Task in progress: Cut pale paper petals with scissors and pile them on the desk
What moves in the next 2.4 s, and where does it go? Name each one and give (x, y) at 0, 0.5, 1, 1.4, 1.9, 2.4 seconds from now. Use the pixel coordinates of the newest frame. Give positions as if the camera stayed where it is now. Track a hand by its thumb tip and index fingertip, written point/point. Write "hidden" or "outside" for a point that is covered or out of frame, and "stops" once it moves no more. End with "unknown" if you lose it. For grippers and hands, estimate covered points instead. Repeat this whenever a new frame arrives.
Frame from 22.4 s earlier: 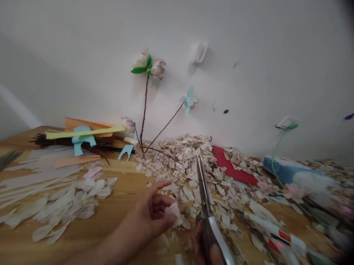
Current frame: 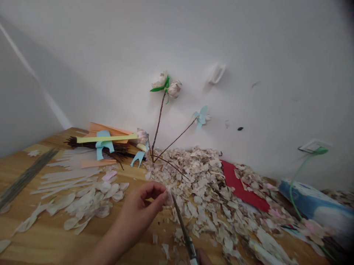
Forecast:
scissors with white and grey handles: hidden hidden (206, 225) (219, 223) (210, 227) (212, 226)
pale paper petal piece: (168, 197) (171, 201) (183, 224) (191, 241) (190, 239) (186, 231)
left hand: (169, 194)/(168, 196) (174, 194)/(169, 194) (193, 248)/(192, 222) (196, 253)/(195, 225) (198, 241)/(188, 223) (194, 233)/(182, 221)

